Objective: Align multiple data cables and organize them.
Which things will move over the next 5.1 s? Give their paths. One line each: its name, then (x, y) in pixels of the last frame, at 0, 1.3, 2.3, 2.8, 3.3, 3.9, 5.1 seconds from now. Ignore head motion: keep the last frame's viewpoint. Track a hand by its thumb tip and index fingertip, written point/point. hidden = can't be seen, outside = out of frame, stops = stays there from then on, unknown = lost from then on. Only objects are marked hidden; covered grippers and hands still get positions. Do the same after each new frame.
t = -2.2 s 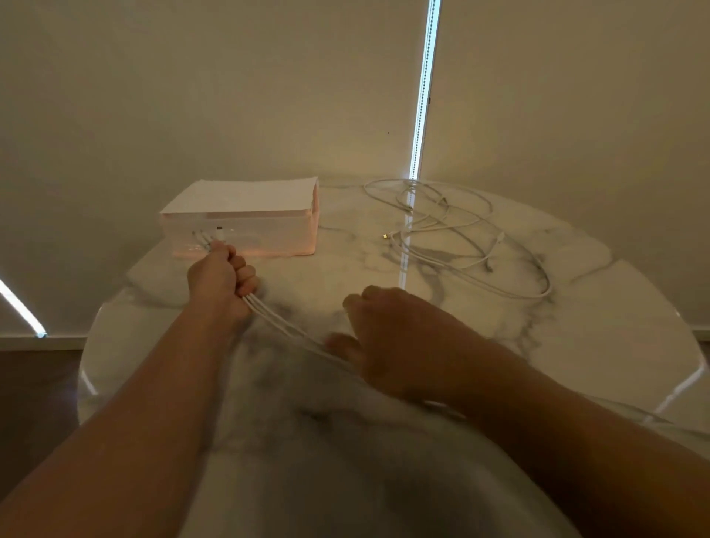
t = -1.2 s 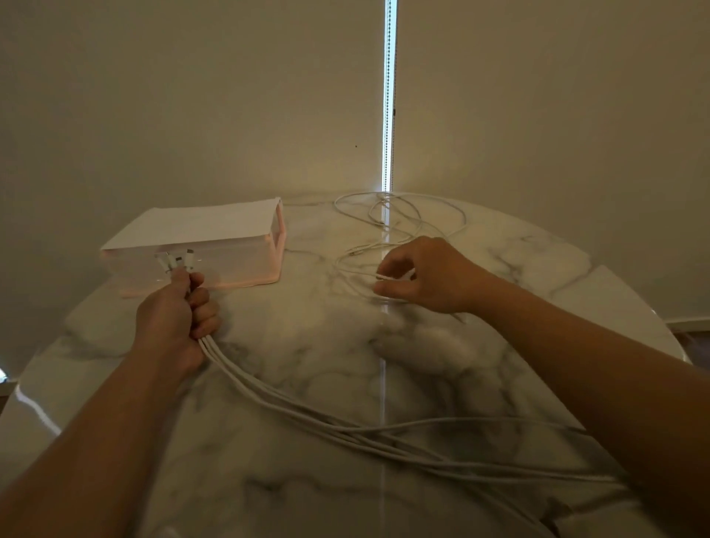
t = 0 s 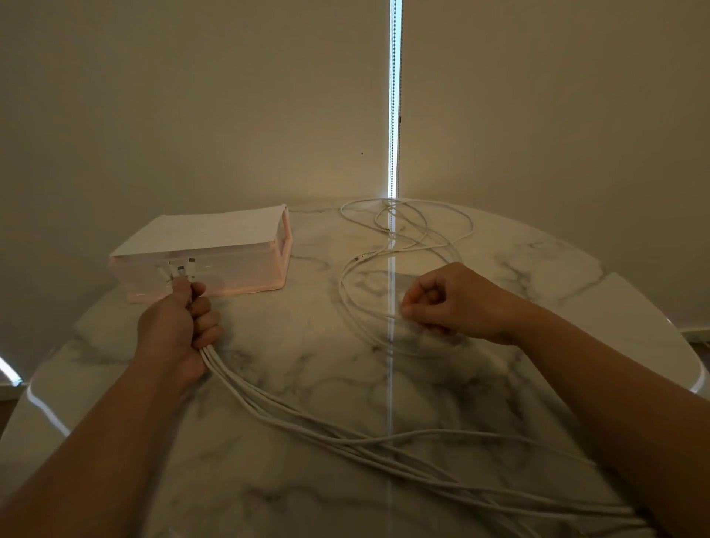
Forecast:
bundle of white data cables: (338, 443) (332, 436) (306, 423) (283, 409) (275, 403) (288, 386) (247, 381)
white data cable: (375, 315) (341, 304) (285, 356) (222, 399) (243, 402) hidden hidden
left hand: (183, 277)/(203, 291) (189, 274)/(207, 287) (193, 269)/(207, 284) (194, 266)/(221, 274) (193, 265)/(220, 272) (165, 289)/(170, 291) (174, 311)/(165, 304)
right hand: (404, 313)/(407, 315) (332, 296)/(322, 297) (300, 283)/(313, 285) (206, 288)/(201, 299) (214, 299)/(212, 309) (230, 343)/(246, 358) (228, 381)/(251, 417)

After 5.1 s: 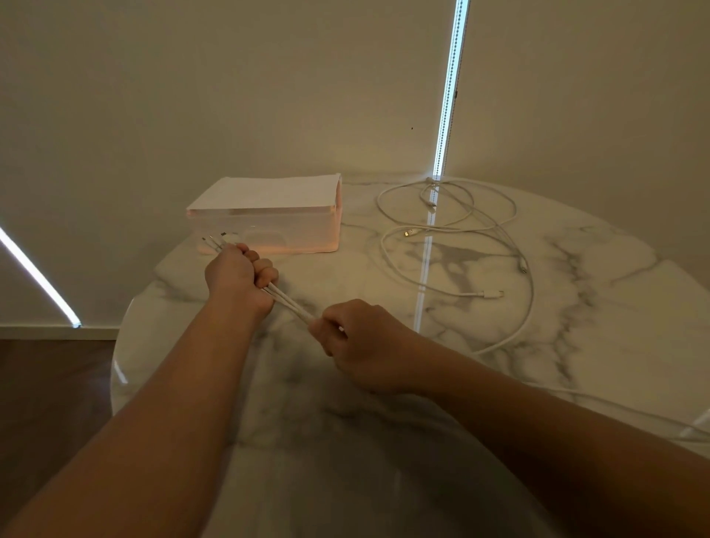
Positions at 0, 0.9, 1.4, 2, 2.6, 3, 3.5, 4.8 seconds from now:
bundle of white data cables: (316, 325) (388, 362) (394, 363) (408, 383) (461, 390) (465, 395) (463, 397) (378, 396)
left hand: (247, 261)/(244, 252) (202, 270)/(191, 262) (216, 266)/(223, 259) (280, 255)/(243, 253) (461, 364)/(448, 403) (471, 372)/(442, 399) (462, 373)/(432, 392) (268, 344)/(241, 368)
right hand: (310, 319)/(330, 350) (467, 378)/(518, 424) (464, 367)/(511, 405) (454, 386)/(488, 424) (455, 377)/(465, 402) (459, 381)/(496, 405) (470, 392)/(489, 397) (494, 422)/(527, 429)

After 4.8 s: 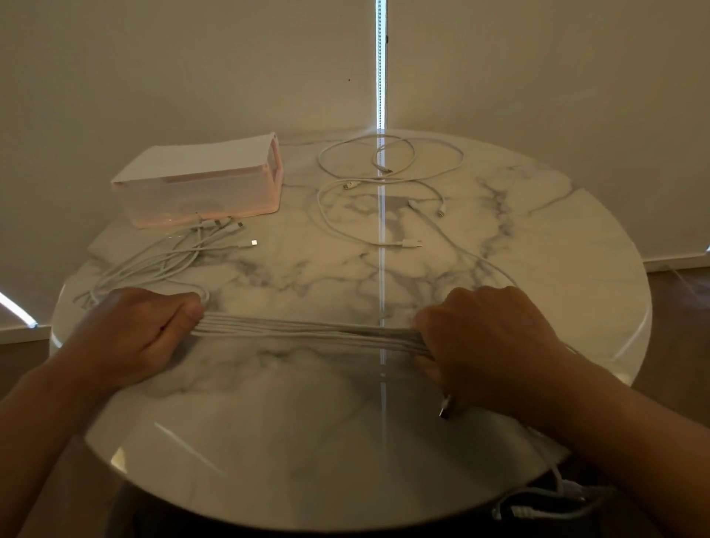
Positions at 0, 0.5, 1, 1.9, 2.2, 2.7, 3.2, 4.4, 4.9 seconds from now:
bundle of white data cables: (305, 332) (362, 330) (320, 347) (340, 301) (331, 291) (322, 295) (317, 290) (314, 281) (323, 284)
left hand: (196, 299)/(178, 327) (388, 348)/(391, 308) (415, 356)/(396, 342) (223, 253)/(208, 272) (232, 250)/(217, 267) (236, 252)/(221, 268) (238, 254)/(221, 270) (191, 222)/(175, 243) (229, 251)/(208, 270)
right hand: (405, 338)/(432, 340) (402, 319)/(435, 335) (403, 350)/(434, 350) (493, 335)/(496, 339) (448, 361)/(461, 309) (420, 346)/(439, 253) (345, 359)/(394, 308) (436, 335)/(467, 339) (468, 324)/(495, 341)

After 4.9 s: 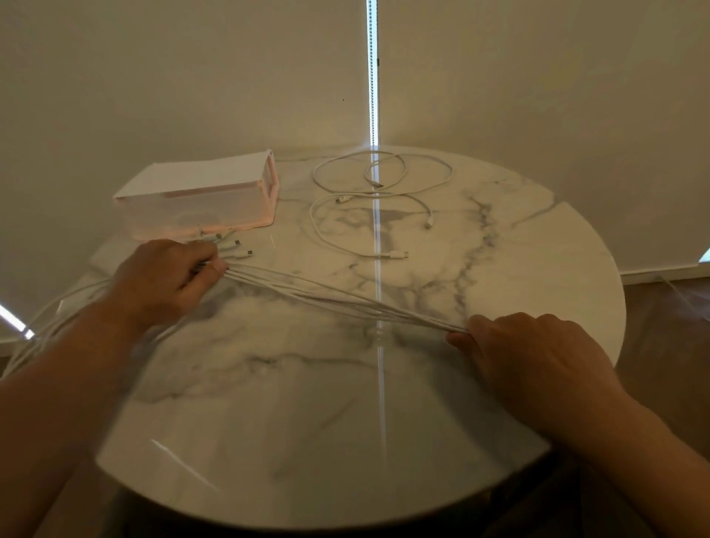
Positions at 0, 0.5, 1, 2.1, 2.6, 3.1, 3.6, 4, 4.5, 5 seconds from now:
bundle of white data cables: (311, 292) (310, 294) (275, 279) (256, 293) (257, 322) (274, 296) (206, 281) (245, 304) (287, 354) (322, 425)
left hand: (222, 261)/(202, 279) (219, 256)/(194, 277) (245, 265)/(221, 284) (195, 264)/(187, 266) (99, 230)/(109, 259) (99, 255)/(107, 274) (126, 223)/(128, 253) (121, 210)/(110, 227) (154, 236)/(156, 242) (145, 214)/(160, 226)
right hand: (447, 329)/(475, 346) (439, 339)/(462, 347) (277, 312)/(302, 239) (277, 308)/(286, 314) (367, 378)/(352, 367) (360, 361)/(381, 296) (185, 291)/(211, 297) (242, 324)/(289, 347) (294, 383)/(323, 400) (209, 337)/(297, 328)

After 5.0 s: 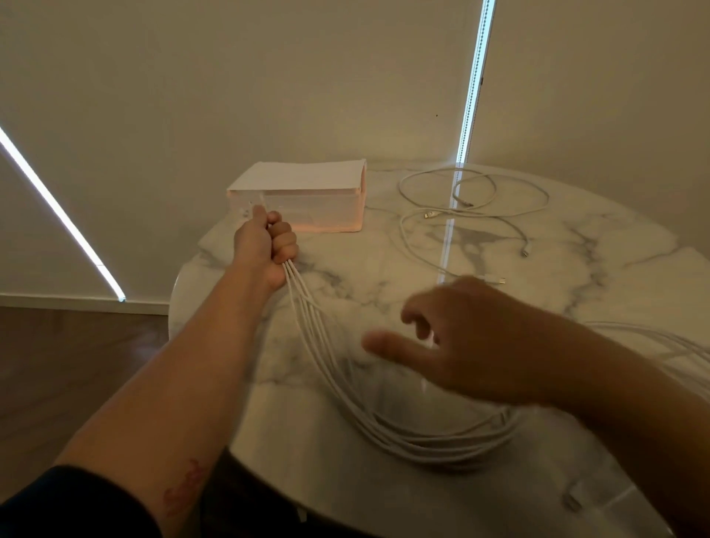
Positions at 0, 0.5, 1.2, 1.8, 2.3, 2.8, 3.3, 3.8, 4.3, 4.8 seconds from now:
bundle of white data cables: (394, 438) (387, 446) (324, 395) (322, 387) (321, 383) (322, 381) (320, 374) (318, 366) stops
left hand: (260, 209)/(274, 222) (283, 194)/(299, 210) (347, 209)/(356, 239) (347, 209)/(357, 241) (352, 213)/(358, 245) (353, 217)/(360, 245) (340, 209)/(355, 226) (343, 207)/(362, 226) (339, 211)/(348, 232) (340, 211)/(351, 237)
right hand: (356, 339)/(410, 341) (296, 290)/(289, 314) (340, 194)/(351, 192) (335, 202)/(345, 199) (346, 178)/(353, 185) (320, 174)/(325, 182) (335, 153)/(337, 162) (346, 176)/(351, 179) (356, 193)/(351, 187) (363, 178)/(360, 188)

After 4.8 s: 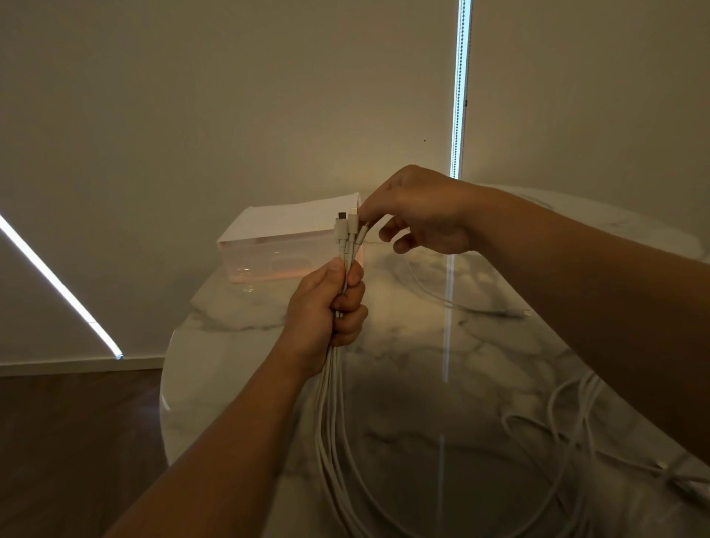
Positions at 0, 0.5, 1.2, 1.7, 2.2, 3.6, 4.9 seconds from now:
bundle of white data cables: (331, 444) (330, 445) (330, 447) (329, 448) (324, 450) (327, 396) (329, 426)
left hand: (340, 260)/(356, 288) (346, 264)/(365, 289) (348, 264)/(360, 290) (347, 257)/(366, 279) (354, 268)/(377, 280) (340, 276)/(351, 289) (348, 272)/(359, 283)
right hand: (362, 222)/(359, 232) (353, 235)/(357, 235) (360, 212)/(358, 220) (331, 212)/(332, 238) (343, 226)/(333, 254) (465, 305)/(500, 305) (406, 287)/(396, 274)

